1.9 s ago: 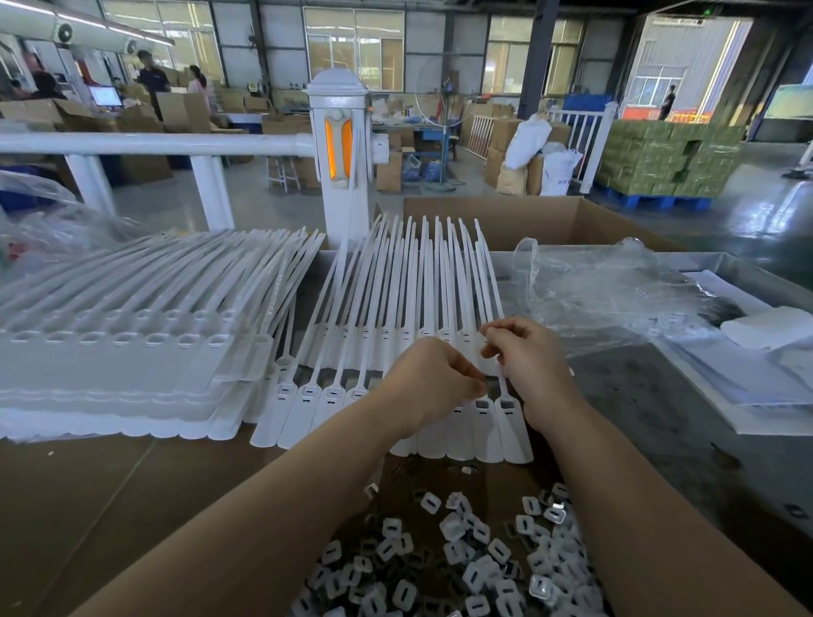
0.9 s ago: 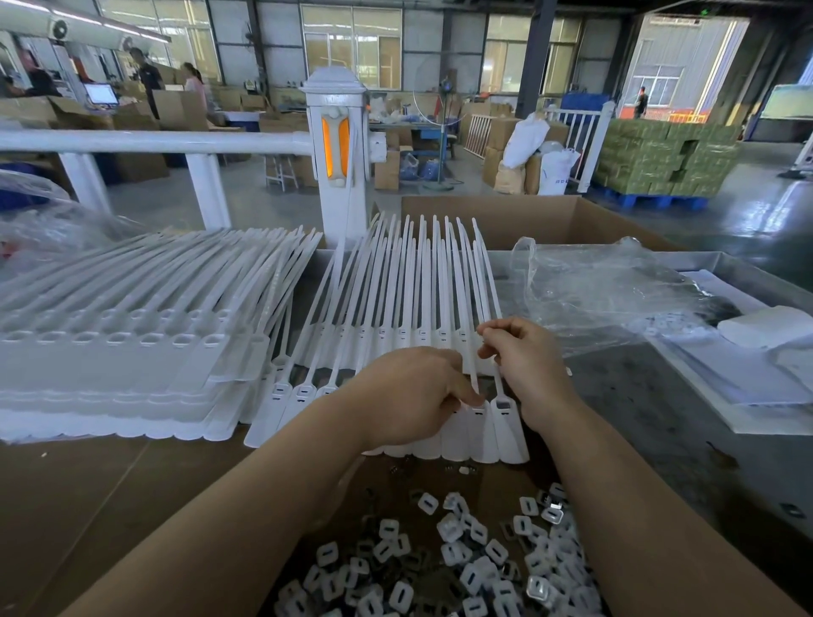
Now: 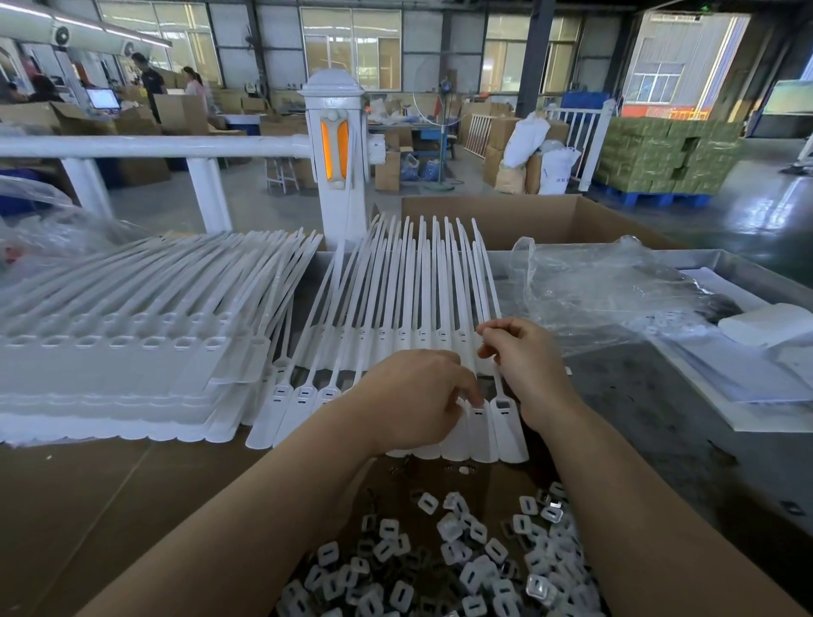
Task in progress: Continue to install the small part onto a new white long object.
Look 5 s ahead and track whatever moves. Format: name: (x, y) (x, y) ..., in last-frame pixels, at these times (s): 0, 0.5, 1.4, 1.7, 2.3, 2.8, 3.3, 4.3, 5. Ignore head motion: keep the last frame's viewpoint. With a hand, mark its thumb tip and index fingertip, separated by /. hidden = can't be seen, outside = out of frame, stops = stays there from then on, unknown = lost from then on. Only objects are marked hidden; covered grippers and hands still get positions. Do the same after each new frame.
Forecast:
small white plastic insert: hidden hidden (459, 512) (464, 357) (446, 340) (474, 354) (502, 396) hidden hidden
left hand: (462, 399)/(489, 397) (459, 396)/(490, 398) (467, 499)/(468, 487) (467, 359)/(463, 358) (442, 348)/(443, 335) (467, 347)/(471, 352) (500, 377)/(496, 388) (502, 379)/(503, 387) (498, 408)/(518, 392)
right hand: (488, 326)/(476, 326) (487, 326)/(476, 326) (489, 328)/(477, 327) (474, 315)/(466, 322) (451, 333)/(443, 333) (493, 319)/(483, 322) (488, 321)/(481, 323) stops

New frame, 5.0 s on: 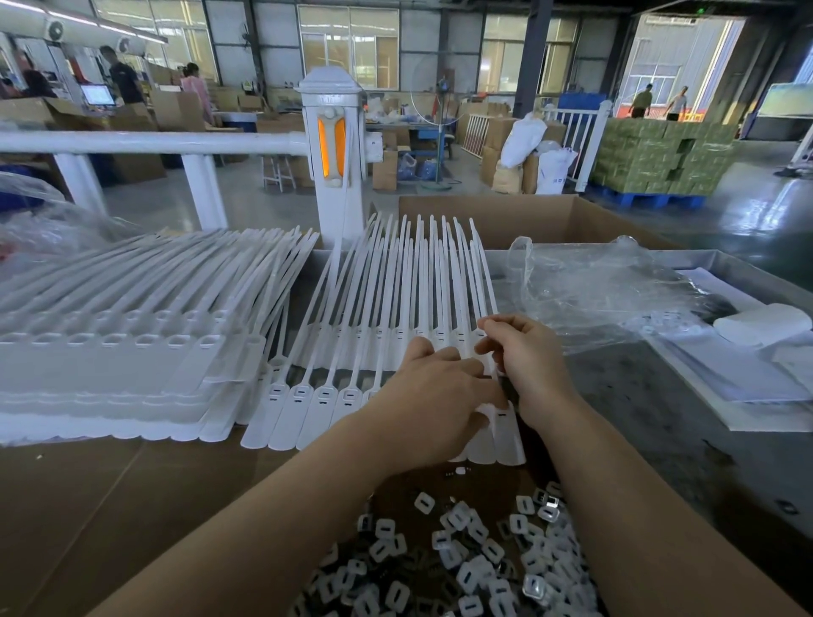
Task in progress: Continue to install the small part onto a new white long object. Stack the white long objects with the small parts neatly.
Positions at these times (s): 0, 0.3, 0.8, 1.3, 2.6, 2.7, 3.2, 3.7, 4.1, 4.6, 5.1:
strip of white plastic seal ties: (386, 369) (386, 369) (386, 369) (386, 369) (386, 369) (386, 369) (391, 374) (393, 356) (393, 340) (398, 328) (401, 326)
left hand: (495, 405)/(515, 390) (490, 407)/(513, 391) (491, 411)/(510, 391) (491, 406)/(508, 385) (386, 338)/(392, 328) (386, 338)/(392, 328) (390, 341)/(367, 356) (384, 328)/(368, 358) (387, 309)/(367, 334) (396, 304)/(380, 331) (402, 306)/(379, 323)
right hand: (484, 321)/(475, 323) (486, 319)/(476, 320) (488, 318)/(479, 319) (489, 316)/(481, 319) (383, 465)/(364, 466) (383, 460)/(369, 461) (465, 358)/(500, 341) (485, 325)/(495, 331) (491, 299)/(475, 316) (520, 290)/(501, 295) (508, 299)/(496, 301)

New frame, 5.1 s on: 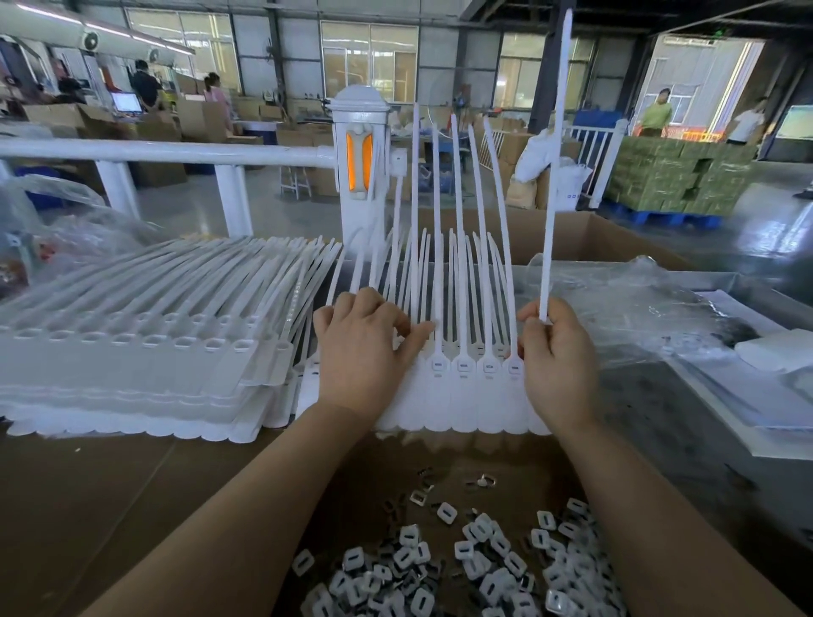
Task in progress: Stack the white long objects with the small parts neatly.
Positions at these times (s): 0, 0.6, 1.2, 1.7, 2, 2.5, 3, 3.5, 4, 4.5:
strip of white plastic seal ties: (434, 338) (433, 358) (442, 346) (439, 353) (440, 347) (448, 345) (453, 338) (442, 339) stops
left hand: (429, 318)/(404, 334) (428, 440)/(418, 374) (451, 420)/(435, 350) (442, 419)/(424, 362) (440, 423)/(428, 352) (447, 425)/(438, 348) (446, 419)/(438, 339) (436, 406)/(426, 339) (442, 391)/(443, 344) (387, 329)/(357, 297)
right hand: (532, 315)/(519, 317) (526, 325)/(512, 322) (547, 319)/(536, 318) (525, 350)/(518, 327) (535, 350)/(528, 336) (549, 350)/(538, 342) (554, 335)/(551, 327) (522, 336)/(520, 321) (446, 391)/(455, 344) (446, 401)/(463, 343)

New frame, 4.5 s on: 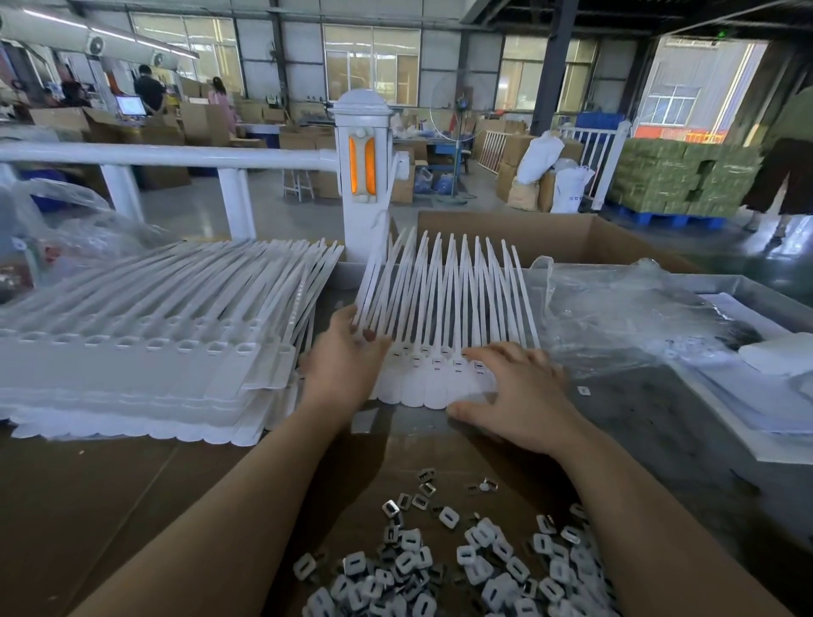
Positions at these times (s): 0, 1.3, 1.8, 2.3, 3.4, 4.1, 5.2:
strip of white plastic seal ties: (441, 341) (442, 345) (440, 380) (442, 350) (447, 333) stops
strip of white plastic seal ties: (164, 329) (164, 329) (164, 329) (164, 329) (166, 329) (284, 362) (452, 346)
left hand: (388, 333)/(358, 301) (376, 332)/(379, 352) (384, 347)/(385, 363) (423, 436)/(433, 351) (276, 319)/(244, 325) (434, 220)/(381, 250) (451, 366)/(450, 319)
right hand: (446, 405)/(464, 347) (464, 348)/(488, 369) (466, 360)/(505, 408) (463, 370)/(471, 334) (440, 388)/(429, 369) (441, 339)/(418, 366) (554, 351)/(542, 366)

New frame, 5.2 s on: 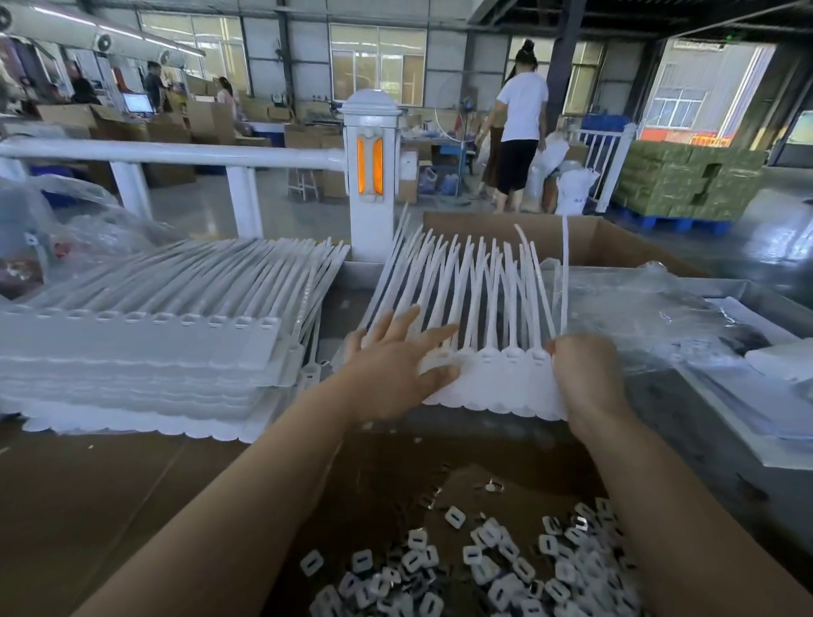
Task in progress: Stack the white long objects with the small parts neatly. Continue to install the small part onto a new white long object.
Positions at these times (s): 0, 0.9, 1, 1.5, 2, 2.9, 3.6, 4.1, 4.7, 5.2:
strip of white plastic seal ties: (457, 346) (459, 366) (457, 366) (467, 380) (467, 393) (471, 403) stops
small metal clip: hidden hidden hidden hidden (397, 506) (391, 513) (404, 379) (412, 366) (415, 368) (414, 377)
left hand: (456, 366)/(456, 319) (441, 382)/(433, 322) (422, 361)/(428, 306) (376, 369)/(435, 348) (364, 430)/(398, 364) (382, 444)/(388, 404) (400, 390)/(406, 389) (408, 372)/(408, 371) (410, 369)/(410, 368) (412, 366)/(412, 379)
right hand: (558, 353)/(547, 367) (549, 346)/(564, 362) (549, 345)/(567, 353) (553, 354)/(569, 362) (418, 440)/(393, 441) (385, 505)/(379, 504) (406, 381)/(400, 372) (418, 365)/(412, 355) (420, 363)/(417, 363) (419, 374)/(415, 389)

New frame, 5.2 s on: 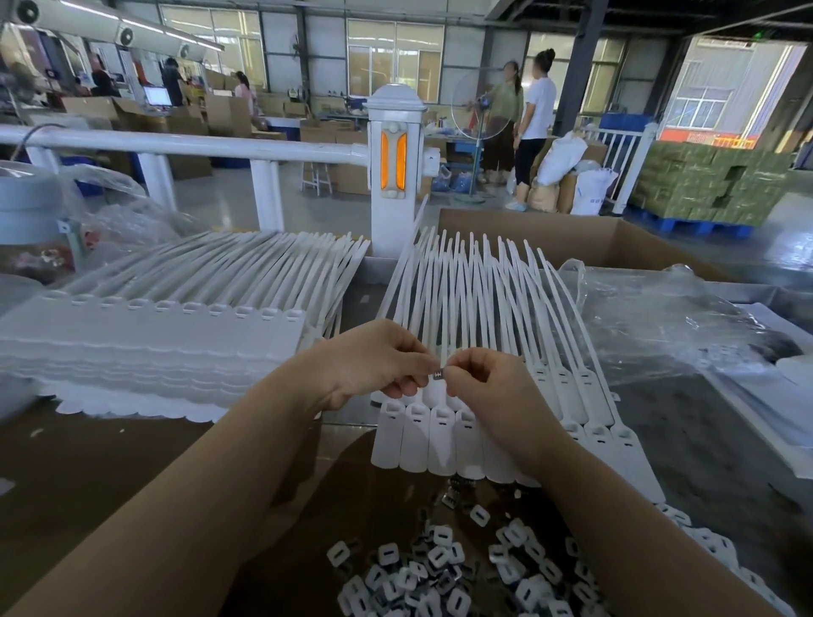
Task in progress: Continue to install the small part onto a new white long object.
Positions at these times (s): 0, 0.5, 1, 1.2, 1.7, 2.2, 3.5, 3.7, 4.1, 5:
small metal clip: (438, 374) (406, 394) (394, 412) (392, 413) (392, 411) (392, 411) (392, 411) (392, 411) hidden hidden
left hand: (437, 363)/(437, 376) (407, 384)/(402, 393) (396, 405)/(387, 410) (396, 404)/(389, 405) (405, 387)/(402, 394) (488, 520)/(506, 513) (399, 397)/(396, 405) (403, 399)/(395, 407) (401, 404)/(392, 400) (444, 485)/(445, 465)

